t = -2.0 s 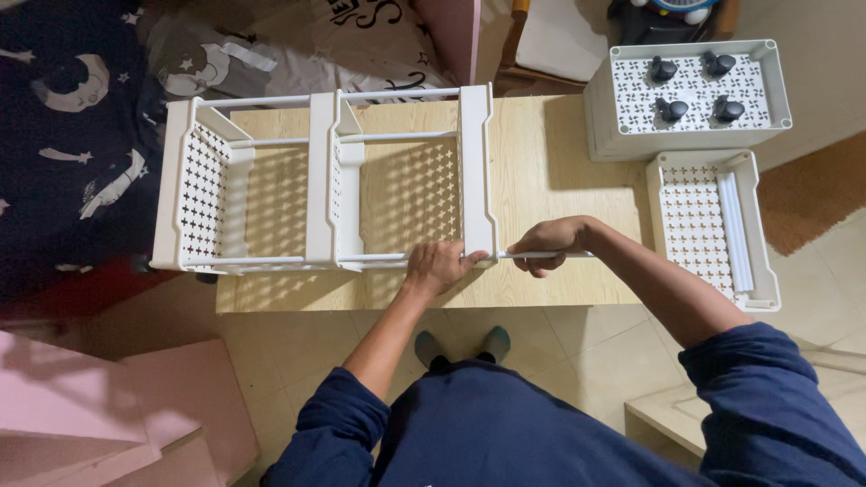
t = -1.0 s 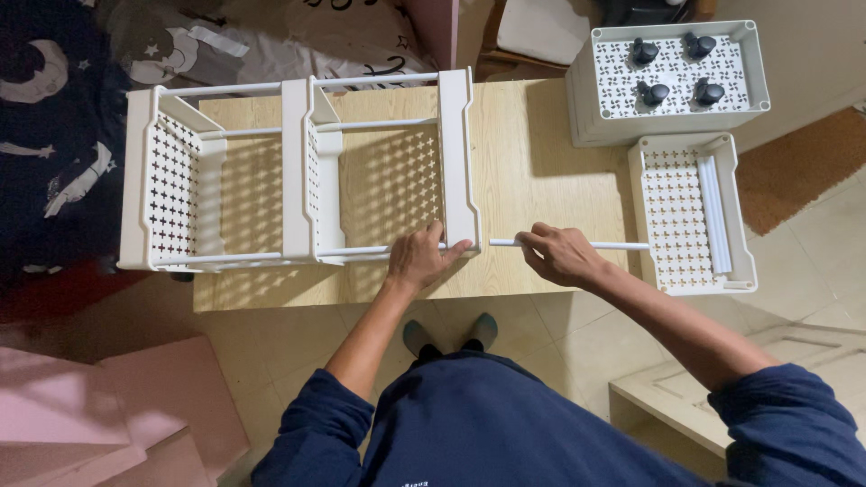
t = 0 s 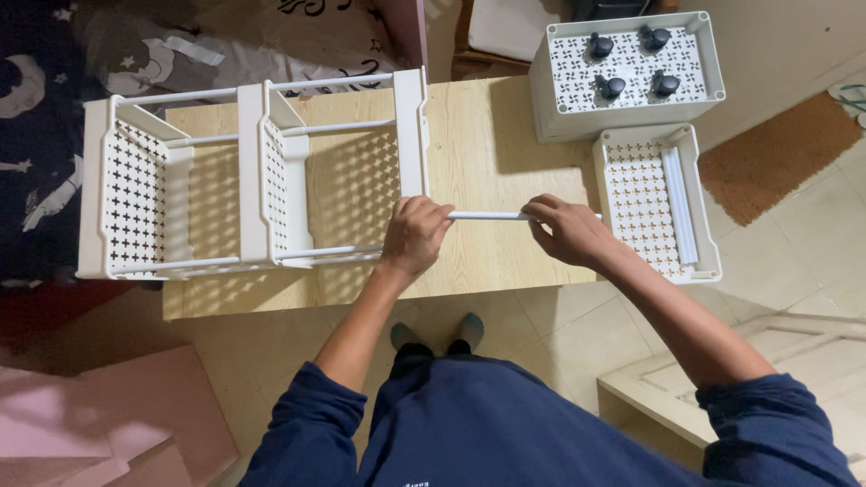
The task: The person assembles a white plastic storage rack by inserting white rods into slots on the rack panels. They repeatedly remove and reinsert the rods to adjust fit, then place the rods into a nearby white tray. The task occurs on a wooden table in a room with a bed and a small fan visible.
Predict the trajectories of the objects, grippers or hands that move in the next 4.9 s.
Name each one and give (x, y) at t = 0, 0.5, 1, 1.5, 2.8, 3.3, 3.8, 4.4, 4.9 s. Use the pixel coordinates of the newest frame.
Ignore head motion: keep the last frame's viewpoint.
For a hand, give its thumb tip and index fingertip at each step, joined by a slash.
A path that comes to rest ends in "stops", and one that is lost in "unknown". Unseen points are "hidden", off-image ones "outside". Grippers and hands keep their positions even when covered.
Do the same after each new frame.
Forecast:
white plastic rod: (521, 216) (506, 212) (566, 221) (660, 215) (681, 199) (706, 195) (687, 206) stops
left hand: (450, 221)/(451, 208) (489, 196)/(494, 191) (556, 196)/(556, 196) (656, 189)/(649, 188) (673, 178)/(660, 173) (683, 197)/(672, 191) (630, 251)/(623, 241) (522, 254)/(518, 241) (447, 242)/(443, 229)
right hand: (534, 225)/(526, 217) (535, 250)/(533, 244) (583, 277)/(587, 270) (674, 266)/(677, 262) (692, 232)/(694, 236) (701, 242)/(701, 239) (667, 276)/(668, 266) (568, 246)/(571, 233) (494, 229)/(494, 217)

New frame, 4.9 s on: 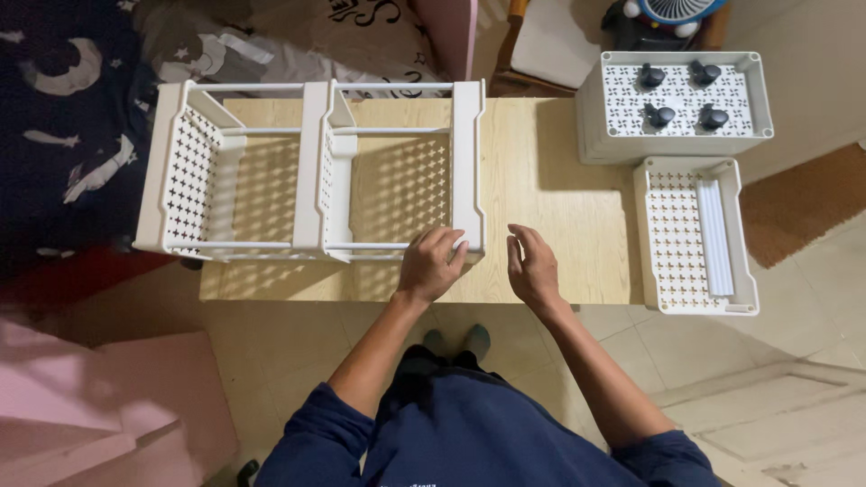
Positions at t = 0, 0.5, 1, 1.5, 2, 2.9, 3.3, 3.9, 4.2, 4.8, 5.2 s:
left hand: (465, 245)/(462, 233) (458, 252)/(448, 246) (454, 248)/(440, 245) (439, 255)/(437, 248) (435, 250)/(436, 243) (432, 253)/(434, 257) (437, 244)/(438, 243) (440, 252)/(437, 252) (443, 240)/(443, 240) (444, 251)/(443, 252) (435, 253)/(439, 243)
right hand: (511, 237)/(512, 226) (481, 219)/(472, 239) stops

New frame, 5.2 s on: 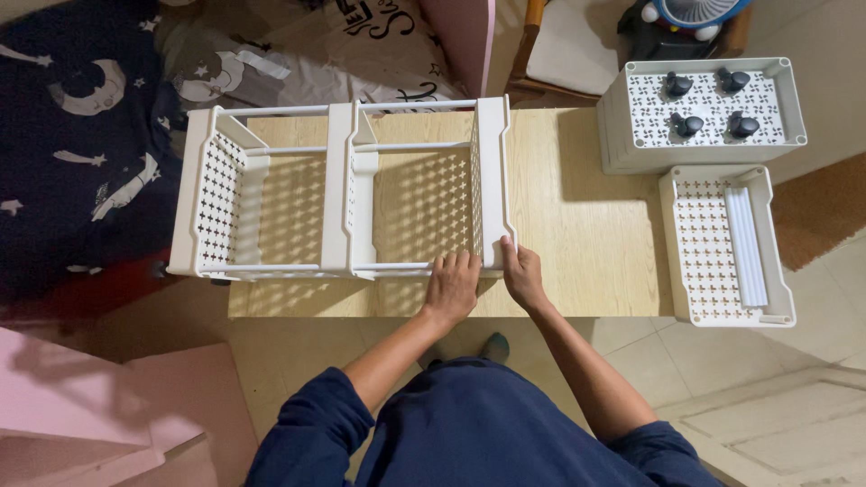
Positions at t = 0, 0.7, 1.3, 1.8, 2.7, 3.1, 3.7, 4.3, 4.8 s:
white three-tier storage rack: (342, 191) (343, 189) (340, 191) (341, 192) (337, 196) (339, 189) (321, 205) stops
left hand: (466, 278)/(470, 268) (477, 276)/(471, 274) (470, 268)/(471, 272) (476, 275)/(469, 269) (463, 278)/(455, 283) (469, 275)/(441, 276) (468, 233)/(433, 237) (470, 269)/(448, 266) (472, 276)/(451, 279)
right hand: (506, 239)/(497, 258) (508, 239)/(497, 258) (506, 238)/(496, 256) (509, 240)/(500, 264) (514, 257)/(503, 273) (510, 265)/(500, 263) (511, 251)/(500, 261) (519, 232)/(507, 248) (519, 232)/(501, 245)

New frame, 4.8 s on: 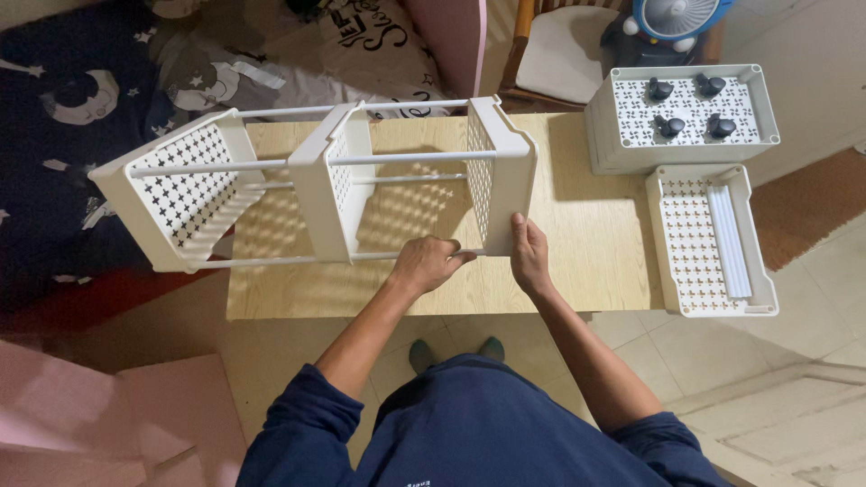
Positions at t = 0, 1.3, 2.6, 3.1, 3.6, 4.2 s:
white three-tier storage rack: (326, 183) (329, 159) stops
left hand: (474, 258)/(452, 262) (461, 201)/(453, 200) (473, 183)/(474, 184) (469, 189)/(468, 201) (472, 191)/(467, 188) (469, 201)/(456, 206)
right hand: (520, 217)/(502, 231) (526, 141)/(512, 154) (527, 141)/(516, 160) (522, 141)/(514, 160) (531, 157)/(523, 175) (531, 160)/(517, 183)

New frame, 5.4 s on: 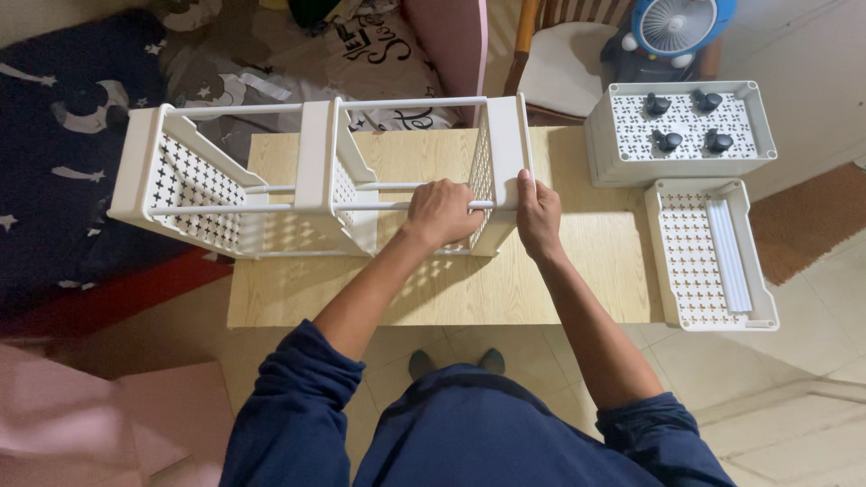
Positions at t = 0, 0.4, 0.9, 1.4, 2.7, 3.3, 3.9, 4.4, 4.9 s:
white three-tier storage rack: (325, 177) (325, 176) (326, 177) (328, 174) (334, 216) (350, 194) (356, 203) stops
left hand: (471, 214)/(460, 213) (478, 211)/(467, 216) (477, 211)/(468, 214) (456, 213)/(437, 206) (446, 154)/(420, 131) (482, 295)/(451, 292) (482, 282)/(456, 283) (474, 276)/(475, 275) (469, 285)/(466, 286)
right hand: (526, 173)/(511, 193) (527, 172)/(511, 196) (529, 171)/(512, 193) (530, 196)/(516, 220) (514, 226)/(508, 254) (513, 195)/(510, 218) (508, 191)/(502, 206) (505, 230)/(506, 254) (503, 229)/(506, 255)

